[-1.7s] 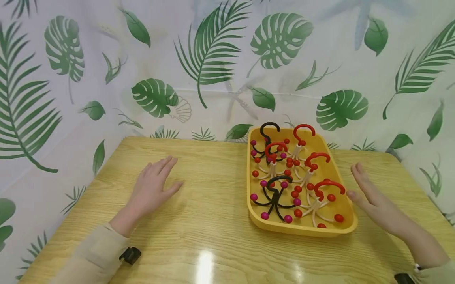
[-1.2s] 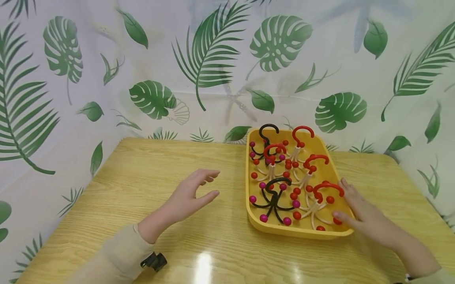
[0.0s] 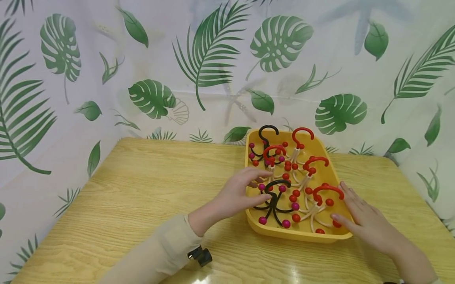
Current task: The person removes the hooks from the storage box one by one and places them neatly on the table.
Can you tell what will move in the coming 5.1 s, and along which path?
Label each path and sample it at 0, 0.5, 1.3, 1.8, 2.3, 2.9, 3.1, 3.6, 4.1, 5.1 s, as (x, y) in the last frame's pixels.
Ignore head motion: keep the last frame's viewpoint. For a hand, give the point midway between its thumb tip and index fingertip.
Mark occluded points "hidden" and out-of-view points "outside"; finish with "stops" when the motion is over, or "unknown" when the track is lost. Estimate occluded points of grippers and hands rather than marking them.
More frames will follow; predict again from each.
black hook hanger with pink balls: (274, 202) (274, 202) (277, 196) (271, 184) (237, 171) (198, 156) (195, 154) (195, 151) (194, 148) (190, 146)
left hand: (275, 182) (282, 182) (290, 174) (283, 158) (248, 143) (210, 131) (206, 130) (204, 128) (202, 125) (198, 123)

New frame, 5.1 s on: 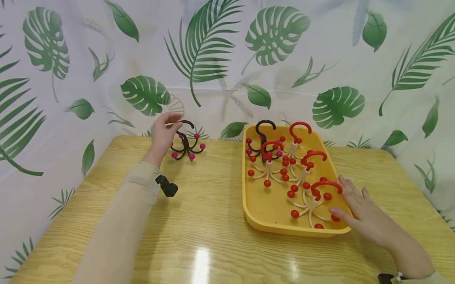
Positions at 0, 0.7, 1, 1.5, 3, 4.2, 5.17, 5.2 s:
red and cream hook hanger: (268, 164) (268, 164) (268, 164) (268, 164) (270, 162) (254, 140) (217, 135) (217, 136)
left hand: (193, 120) (241, 124) (258, 134) (267, 146) (274, 142) (255, 114) (219, 114) (218, 115)

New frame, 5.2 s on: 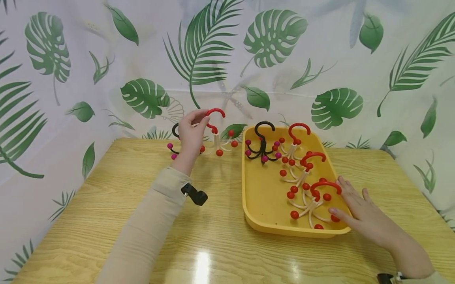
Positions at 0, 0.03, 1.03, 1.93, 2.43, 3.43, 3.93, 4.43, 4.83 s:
red and cream hook hanger: (216, 136) (216, 137) (217, 147) stops
left hand: (218, 116) (218, 116) (221, 128) (222, 132) (228, 124) (310, 175) (317, 183) stops

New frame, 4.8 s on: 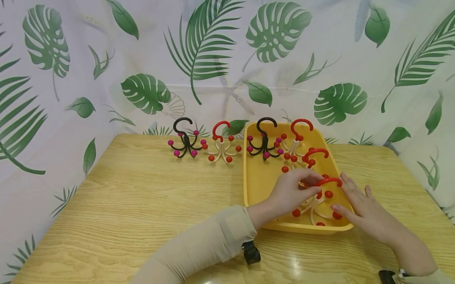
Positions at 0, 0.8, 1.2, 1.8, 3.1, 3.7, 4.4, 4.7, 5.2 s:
red and cream hook hanger: (316, 200) (314, 195) (306, 181) (270, 166) (194, 161) (184, 162) stops
left hand: (321, 181) (320, 169) (311, 156) (273, 141) (196, 141) (187, 140) stops

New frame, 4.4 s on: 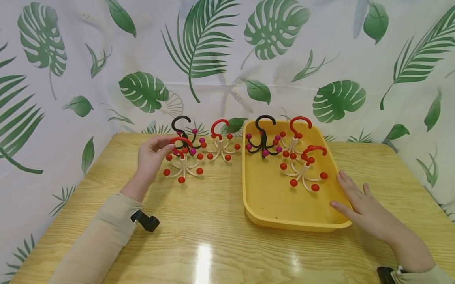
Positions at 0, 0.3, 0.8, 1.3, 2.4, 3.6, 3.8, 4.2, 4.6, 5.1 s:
red and cream hook hanger: (305, 168) (305, 168) (305, 168) (305, 168) (305, 168) (305, 168) (304, 168) (304, 171) (306, 176) (304, 185)
left hand: (185, 141) (185, 142) (186, 139) (199, 130) (287, 144) (312, 156) (312, 159) (315, 165) stops

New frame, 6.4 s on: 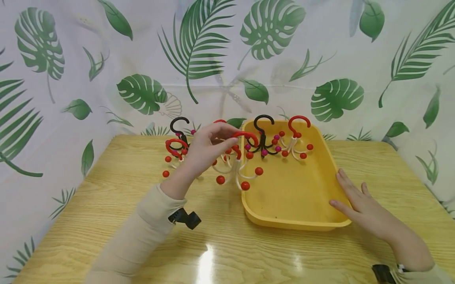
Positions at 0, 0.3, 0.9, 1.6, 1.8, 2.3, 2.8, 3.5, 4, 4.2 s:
red and cream hook hanger: (237, 162) (225, 159) (216, 162) (220, 165) stops
left hand: (245, 137) (231, 135) (221, 140) (223, 144) (223, 145) (223, 145) (231, 139) (262, 125) (270, 119) (271, 119)

